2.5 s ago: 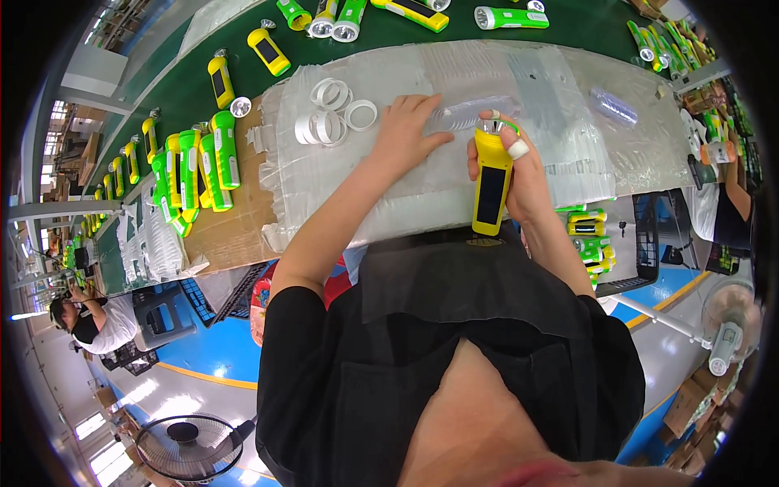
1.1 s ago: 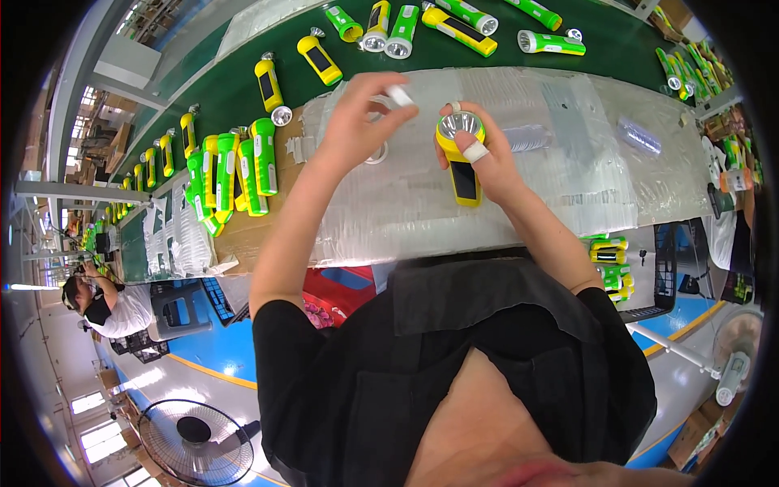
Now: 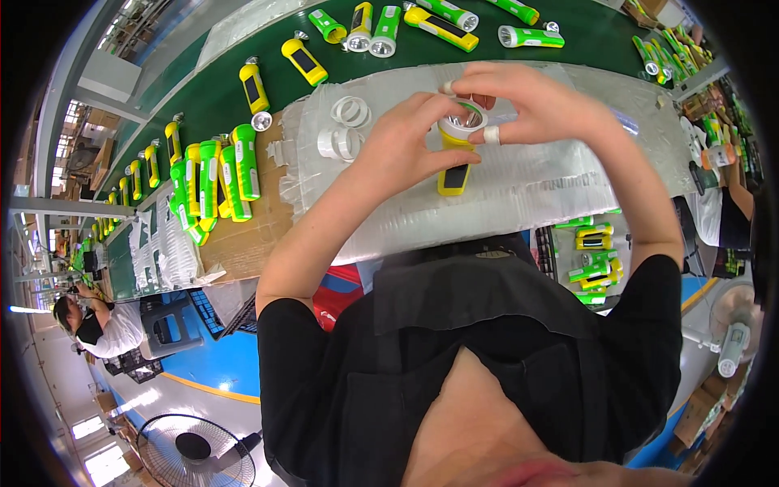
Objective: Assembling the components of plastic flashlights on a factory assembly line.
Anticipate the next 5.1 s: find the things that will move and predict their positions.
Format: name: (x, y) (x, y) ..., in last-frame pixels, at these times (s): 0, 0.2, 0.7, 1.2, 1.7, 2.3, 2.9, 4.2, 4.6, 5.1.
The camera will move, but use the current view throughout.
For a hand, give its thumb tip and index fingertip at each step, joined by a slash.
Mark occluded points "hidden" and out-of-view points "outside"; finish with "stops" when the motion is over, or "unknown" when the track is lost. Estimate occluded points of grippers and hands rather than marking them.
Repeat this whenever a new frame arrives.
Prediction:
yellow and green flashlight: (456, 158) (460, 161) (458, 166) (435, 185) (274, 50) (306, 44) stops
yellow and green flashlight: (516, 10) (516, 10) (516, 10) (516, 10) outside (487, 1) (454, 151) (511, 187) (494, 182) (440, 166)
white plastic ring: (463, 118) (468, 123) (472, 115) (423, 134) (243, 66) hidden hidden hidden hidden hidden
left hand: (468, 156)/(462, 114) (479, 156)/(469, 120) (480, 144)/(471, 108) (453, 143)/(455, 119) (261, 52)/(245, 51) (403, 37)/outside (437, 188)/(418, 147) (464, 150)/(456, 117) (468, 158)/(479, 130) (406, 126)/(416, 103)
right hand: (475, 128)/(465, 96) (484, 138)/(482, 111) (467, 137)/(472, 106) (427, 225)/(426, 208) (501, 16)/(510, 1) (526, 14)/outside (453, 127)/(442, 113) (518, 142)/(493, 133) (479, 156)/(460, 144) (439, 141)/(420, 128)

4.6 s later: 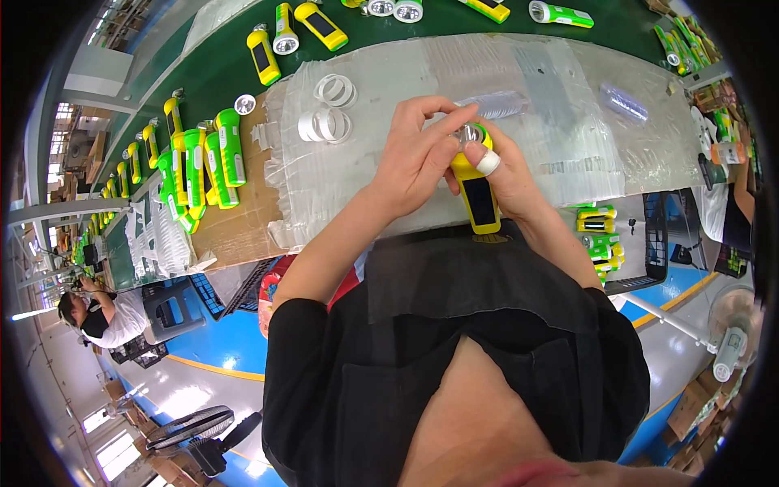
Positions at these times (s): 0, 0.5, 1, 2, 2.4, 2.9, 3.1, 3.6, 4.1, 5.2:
yellow and green flashlight: (476, 178) (411, 161) (395, 113) (402, 121) (409, 133) (408, 140) (410, 142) (415, 147) (418, 149) (244, 34)
white plastic ring: (335, 90) (335, 90) (347, 74) (387, 81) (408, 92) (426, 88) (425, 90) (437, 79) (436, 85) (233, 53)
left hand: (454, 142)/(468, 110) (385, 109)/(396, 82) (343, 78)/(336, 75) (390, 121)/(385, 86) (411, 128)/(398, 89) (433, 122)/(411, 82) (443, 123)/(416, 86) (449, 111)/(421, 83) (452, 107)/(427, 76) (244, 43)/(231, 45)
right hand: (467, 140)/(447, 125) (421, 125)/(401, 109) (388, 96)/(382, 75) (396, 103)/(384, 76) (412, 106)/(405, 60) (441, 103)/(423, 61) (452, 103)/(421, 71) (442, 95)/(476, 60) (430, 96)/(448, 61) (485, 0)/outside

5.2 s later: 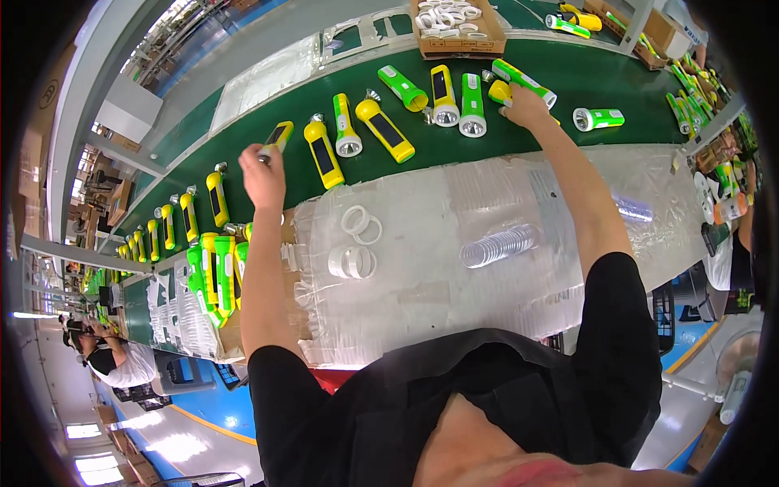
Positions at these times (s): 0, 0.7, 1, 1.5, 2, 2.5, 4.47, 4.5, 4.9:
yellow and green flashlight: (275, 142) (299, 223) stops
yellow and green flashlight: (514, 100) (475, 234) (452, 352) (491, 334) (487, 339) (443, 351) (447, 307) stops
white plastic ring: (355, 219) (355, 219) (355, 219) (355, 219) (355, 219) (355, 219) (466, 230) (466, 229) (472, 206)
left hand: (274, 148)/(261, 147) (427, 202)/(454, 211) (428, 291)/(445, 271) (471, 254)/(464, 224) (468, 291)/(482, 259) (439, 305)/(459, 279) (475, 271)/(461, 241) (476, 271)/(461, 240) (476, 257)/(465, 229)
right hand: (503, 106)/(511, 85) (460, 248)/(472, 190) (434, 305)/(426, 280) (500, 281)/(480, 267) (483, 290)/(466, 274) (443, 299)/(426, 283) (477, 267)/(472, 234) (475, 266)/(475, 233) (462, 245)/(493, 208)

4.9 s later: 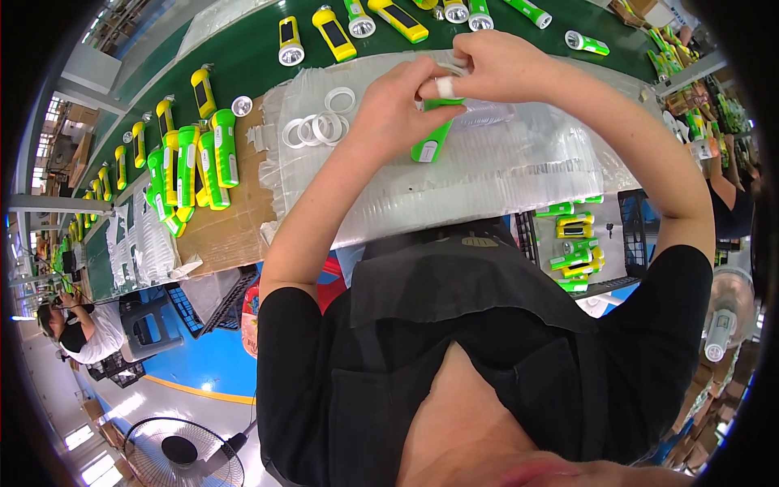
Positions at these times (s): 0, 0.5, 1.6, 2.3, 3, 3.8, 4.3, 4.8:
yellow and green flashlight: (433, 127) (433, 125) (404, 113) (255, 39) (285, 30) stops
yellow and green flashlight: (424, 2) (424, 2) (424, 2) outside (415, 47) (454, 169) (498, 165) (509, 158)
white plastic ring: (448, 75) (447, 85) (395, 97) (246, 62) hidden hidden hidden hidden
left hand: (456, 108)/(444, 78) (457, 109)/(440, 80) (433, 102)/(409, 78) (256, 48)/(243, 48) (429, 97)/(409, 47) (414, 110)/(435, 106) (454, 112)/(457, 91) (455, 128)/(454, 93)
right hand: (443, 92)/(470, 67) (440, 98)/(461, 70) (391, 149)/(399, 120) (429, 7)/outside (473, 66)/(480, 43) (427, 152)/(413, 134) (483, 128)/(464, 115) (491, 130)/(466, 120)

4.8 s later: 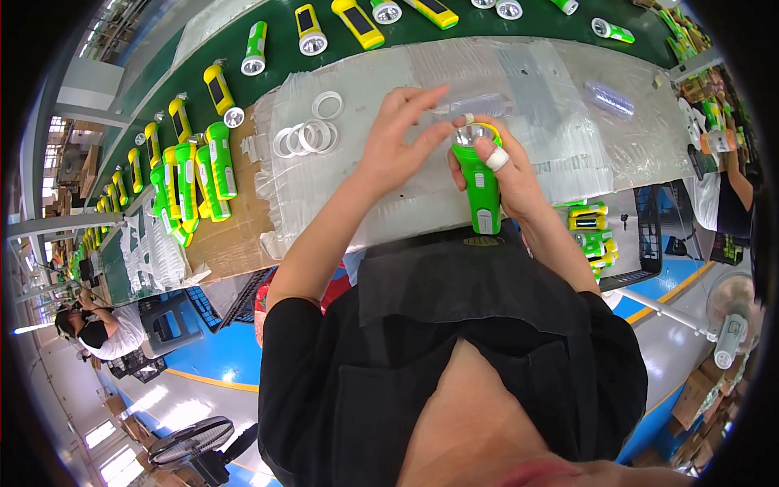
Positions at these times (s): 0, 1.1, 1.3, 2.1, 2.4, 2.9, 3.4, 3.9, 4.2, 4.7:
yellow and green flashlight: (480, 180) (370, 124) (375, 125) (383, 136) (395, 133) (394, 136) (390, 138) (397, 139) (394, 140) (381, 125)
white plastic ring: (327, 106) (320, 80) (342, 79) (386, 89) (406, 87) (415, 82) (415, 86) (416, 72) (410, 70) (377, 91)
left hand: (443, 130)/(440, 92) (332, 94)/(320, 66) (351, 103)/(339, 93) (396, 127)/(385, 83) (427, 121)/(409, 81) (436, 113)/(412, 81) (438, 114)/(415, 81) (437, 106)/(409, 75) (437, 105)/(411, 75) (409, 92)/(384, 74)
right hand: (477, 134)/(453, 122) (364, 105)/(360, 85) (363, 104)/(358, 83) (407, 104)/(398, 59) (431, 104)/(403, 71) (423, 105)/(431, 73) (432, 103)/(422, 70) (416, 90)/(447, 62) (400, 91)/(428, 54) (382, 154)/(393, 130)

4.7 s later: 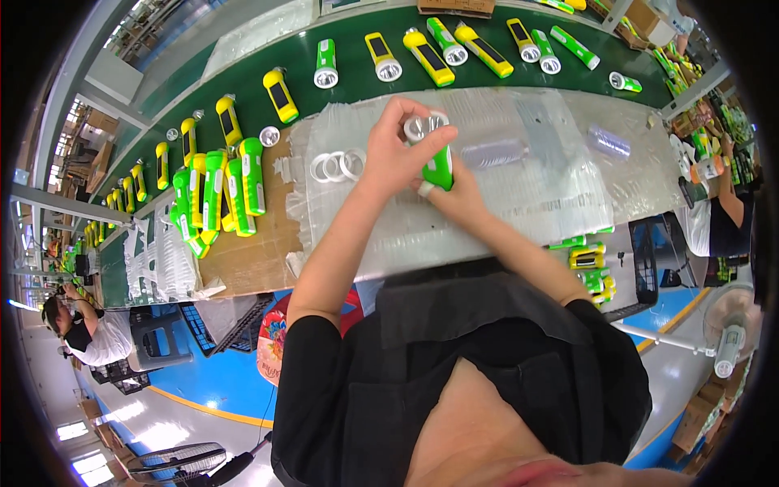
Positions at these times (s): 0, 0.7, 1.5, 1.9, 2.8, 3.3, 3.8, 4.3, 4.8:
yellow and green flashlight: (433, 155) (348, 40) (394, 57) stops
yellow and green flashlight: (484, 51) (482, 50) (467, 133) (472, 223) (510, 202) (445, 199) (447, 166) (448, 141) (453, 142)
white plastic ring: (425, 127) (337, 59) hidden hidden hidden hidden hidden hidden hidden
white plastic ring: (336, 167) (336, 167) (336, 167) (336, 167) (336, 167) (336, 167) (361, 151) (391, 133) (426, 113)
white plastic ring: (353, 164) (353, 164) (353, 164) (353, 164) (353, 164) (353, 164) (377, 157) (413, 155) (413, 155)
left hand: (452, 131)/(429, 113) (351, 57)/(337, 48) (426, 117)/(448, 135) (442, 179)/(459, 169) (479, 179)/(490, 154) (434, 174)/(447, 147) (377, 174)/(368, 141) (373, 146)/(373, 122) (427, 141)/(421, 116)
right hand: (417, 186)/(425, 166) (474, 53)/(476, 27) (452, 155)/(457, 105) (438, 187)/(423, 176) (491, 175)/(472, 166) (439, 167)/(421, 157) unknown

